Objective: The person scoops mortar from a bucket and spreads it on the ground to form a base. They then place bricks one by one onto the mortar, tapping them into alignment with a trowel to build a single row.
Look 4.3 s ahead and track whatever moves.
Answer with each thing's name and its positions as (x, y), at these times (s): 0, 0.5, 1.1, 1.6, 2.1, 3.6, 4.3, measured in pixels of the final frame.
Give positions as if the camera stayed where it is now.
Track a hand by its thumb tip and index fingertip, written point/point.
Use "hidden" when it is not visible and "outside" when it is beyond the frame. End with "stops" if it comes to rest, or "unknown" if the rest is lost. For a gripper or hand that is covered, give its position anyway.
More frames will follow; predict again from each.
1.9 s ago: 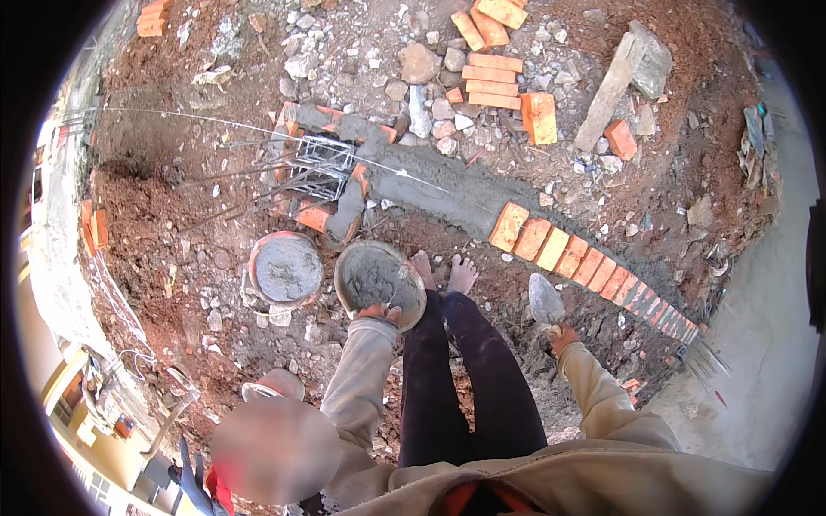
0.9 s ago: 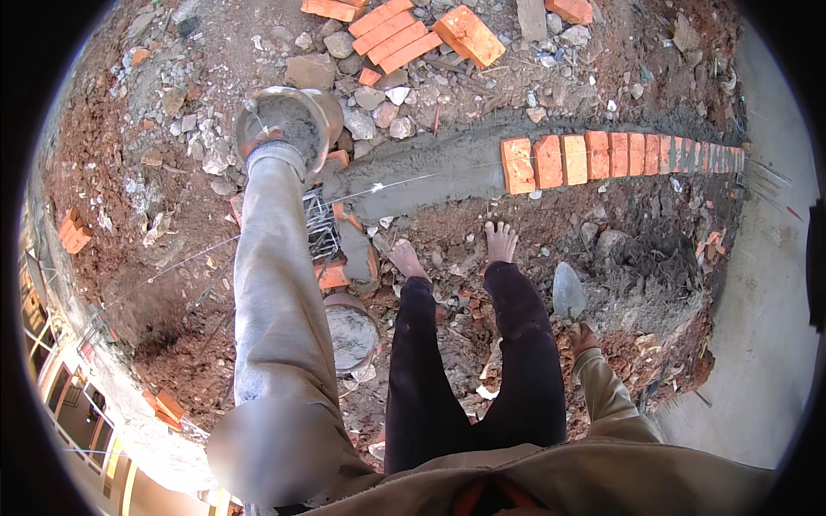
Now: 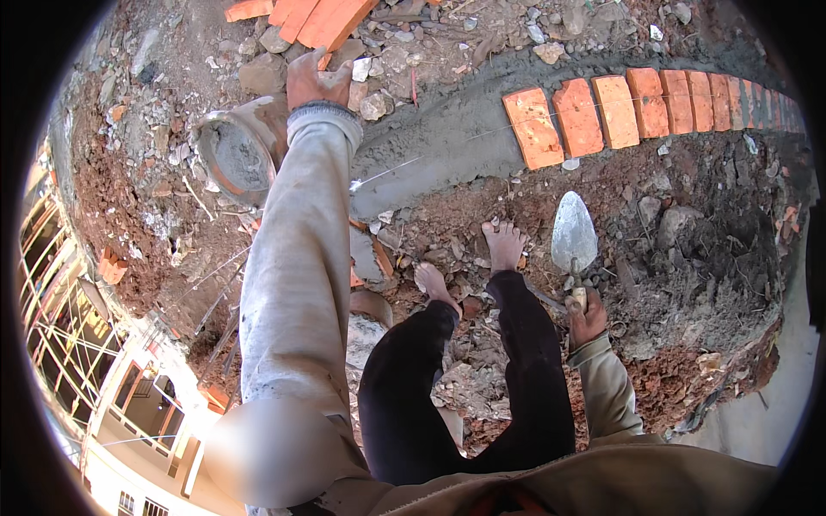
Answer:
wooden-handled trowel: (574, 245) (580, 203) (541, 211) (542, 220) (542, 220) (542, 220) (547, 207)
orange brick: (346, 22) (355, 15) (479, 196) (498, 188) (504, 180) (483, 130) (490, 137)
left hand: (339, 67)/(305, 52) (358, 34)/(329, 25) (469, 192)/(468, 186) (494, 193)/(494, 181) (463, 166)/(456, 150) (447, 150)/(440, 134) (489, 161)/(468, 106)
right hand: (570, 300)/(575, 296) (564, 260)/(570, 252) (548, 258)/(557, 245) (501, 236)/(528, 198) (501, 209)/(522, 179) (475, 165)/(489, 133) (548, 253)/(567, 236)

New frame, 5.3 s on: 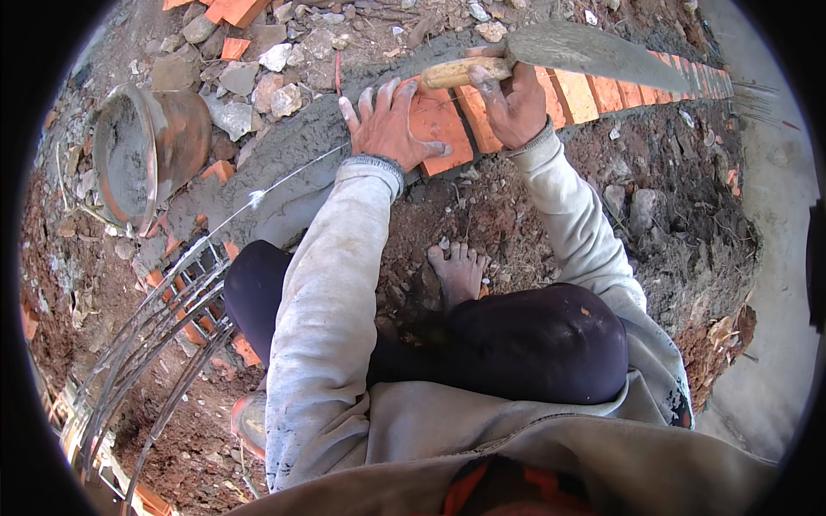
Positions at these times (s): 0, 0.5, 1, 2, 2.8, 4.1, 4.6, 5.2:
wooden-handled trowel: (561, 54) (570, 114) (608, 129) (616, 162) (587, 91) (621, 131) (658, 153) (634, 131)
left hand: (441, 149)/(408, 83) (441, 152)/(407, 88) (439, 156)/(411, 90) (474, 126)/(462, 64) (473, 125)/(461, 62) (474, 127)/(459, 65) (516, 97)/(524, 57) (514, 109)/(517, 53)
right hand: (467, 74)/(478, 56) (496, 123)/(503, 108) (537, 136)/(543, 123) (530, 118)/(546, 104) (519, 87)/(523, 74) (556, 127)/(562, 122) (605, 151)/(606, 151) (569, 103)/(580, 96)

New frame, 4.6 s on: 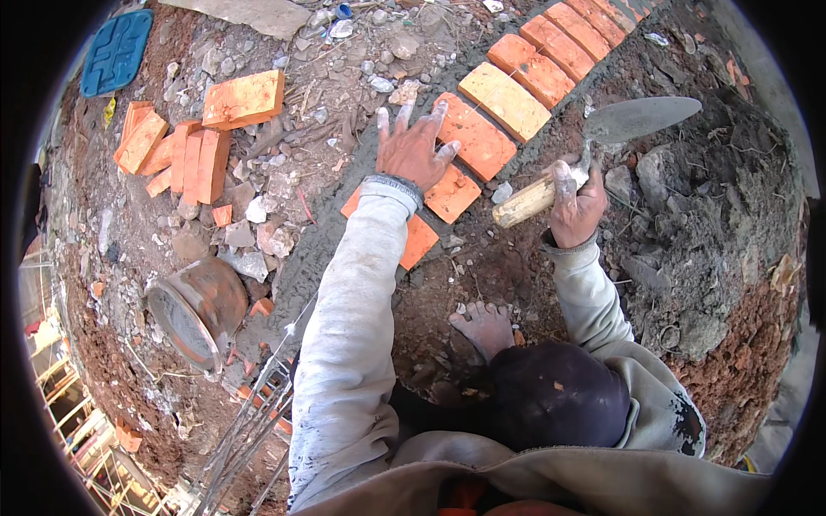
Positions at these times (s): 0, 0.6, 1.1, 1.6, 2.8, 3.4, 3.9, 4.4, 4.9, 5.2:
wooden-handled trowel: (609, 135) (564, 135) (586, 118) (641, 157) (465, 200) (402, 275) (326, 275) (314, 263) (362, 234) (439, 188)
yellowish orange brick: (244, 98) (244, 98) (244, 98) (244, 98) (372, 263) (417, 324) (357, 276) (346, 257) (347, 274) (349, 271)
white guide string: (289, 330) (289, 330) (289, 330) (289, 330) (289, 330) (291, 341) (253, 342) (251, 349) (269, 366) (269, 366)
left hand: (458, 148)/(442, 103) (463, 158)/(434, 102) (465, 156)/(437, 102) (490, 171)/(481, 152) (352, 252)/(358, 242) (356, 306)/(345, 283) (289, 282)/(277, 270) (286, 284)/(273, 271) (325, 290)/(297, 274) (390, 278)/(322, 234)
right hand: (557, 163)/(563, 159) (493, 136)/(502, 119) (516, 123)/(530, 109) (589, 150)/(591, 140) (446, 271)/(467, 249) (434, 339)/(438, 279) (380, 309)/(384, 265) (366, 291)/(371, 256) (389, 282)/(408, 260) (410, 212)/(410, 213)

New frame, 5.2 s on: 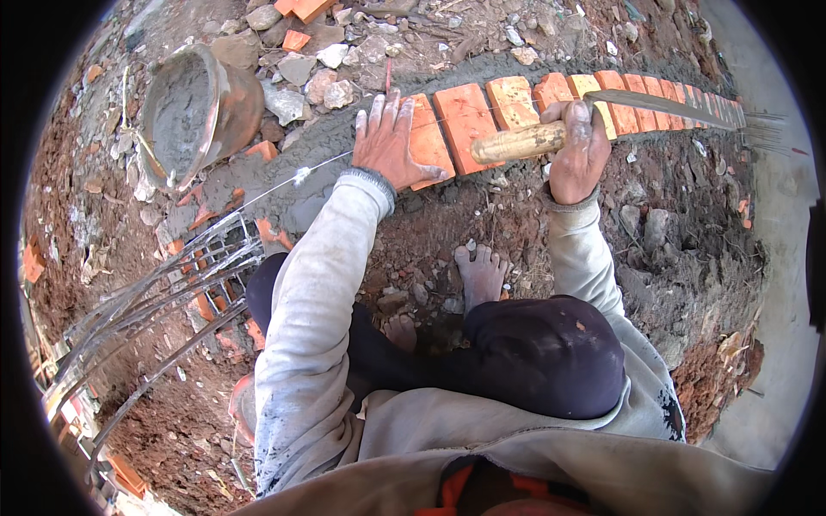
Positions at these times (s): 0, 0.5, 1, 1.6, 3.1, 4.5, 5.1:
wooden-handled trowel: (609, 106) (579, 72) (518, 69) (526, 67) (531, 68) (618, 155) (630, 181)
orange brick: (314, 5) (314, 5) (314, 5) (314, 5) (314, 5) (314, 5) outside
left hand: (440, 177)/(407, 101) (436, 175)/(409, 102) (433, 169)/(411, 98) (416, 161)/(403, 97) (439, 160)/(400, 98) (396, 6)/outside (329, 13)/outside
right hand: (584, 105)/(562, 111) (545, 65)/(526, 73) (462, 75)/(455, 76) (455, 79)/(444, 76) (476, 82)/(473, 79) (590, 150)/(585, 149) (608, 179)/(601, 175)

